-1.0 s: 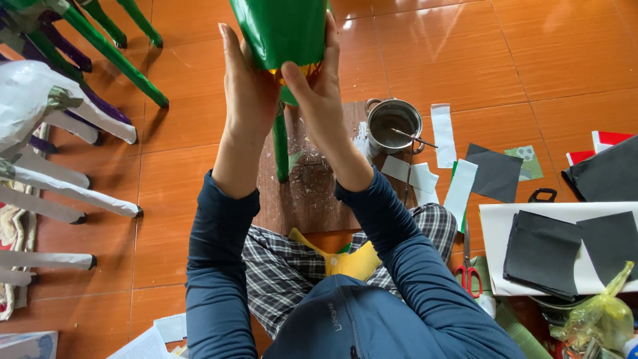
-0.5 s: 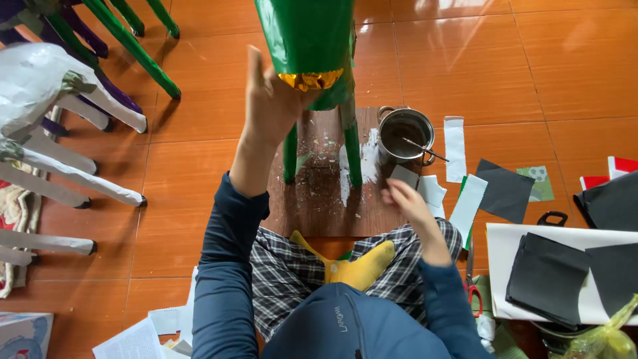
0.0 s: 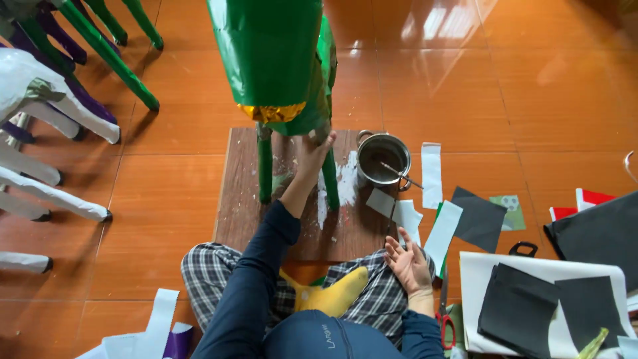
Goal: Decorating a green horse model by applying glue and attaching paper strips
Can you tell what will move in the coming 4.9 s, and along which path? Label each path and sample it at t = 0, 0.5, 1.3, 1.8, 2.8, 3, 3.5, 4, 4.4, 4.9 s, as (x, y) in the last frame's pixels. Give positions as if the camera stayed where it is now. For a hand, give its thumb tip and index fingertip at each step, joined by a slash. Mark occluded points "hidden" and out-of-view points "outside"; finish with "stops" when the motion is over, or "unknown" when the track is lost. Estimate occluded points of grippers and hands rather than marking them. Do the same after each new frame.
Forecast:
green horse model: (294, 80) (255, 71) (284, 141) (280, 138) (287, 130) (289, 130) (292, 133) (295, 136) (292, 144) (292, 158)
thin dark glue brush: (396, 204) (396, 204) (410, 211) (386, 187) (293, 191) (291, 189) (311, 185) (392, 192) (389, 190) (353, 194)
left hand: (337, 133)/(323, 119) (270, 116)/(238, 106) (268, 200)/(266, 176) (250, 194)/(236, 174) (292, 158)/(221, 146) (292, 156)/(223, 146) (293, 159)/(225, 151) (285, 163)/(233, 157) (279, 194)/(227, 181) (283, 232)/(260, 212)
right hand: (415, 241)/(401, 226) (423, 240)/(408, 226) (396, 231)/(409, 230) (385, 219)/(390, 207) (318, 213)/(319, 206) (319, 211)/(319, 206) (332, 218)/(331, 210) (398, 221)/(399, 215) (397, 219)/(401, 212) (365, 193)/(371, 180)

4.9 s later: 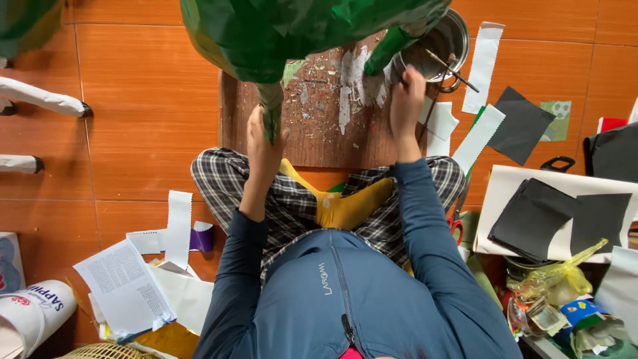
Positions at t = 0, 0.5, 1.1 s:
green horse model: (304, 25) (327, 34) (323, 66)
left hand: (291, 131)/(262, 105) (253, 123)/(237, 99) (259, 141)/(238, 113)
right hand: (397, 82)/(409, 64) (371, 85)/(382, 79) (381, 132)/(394, 109)

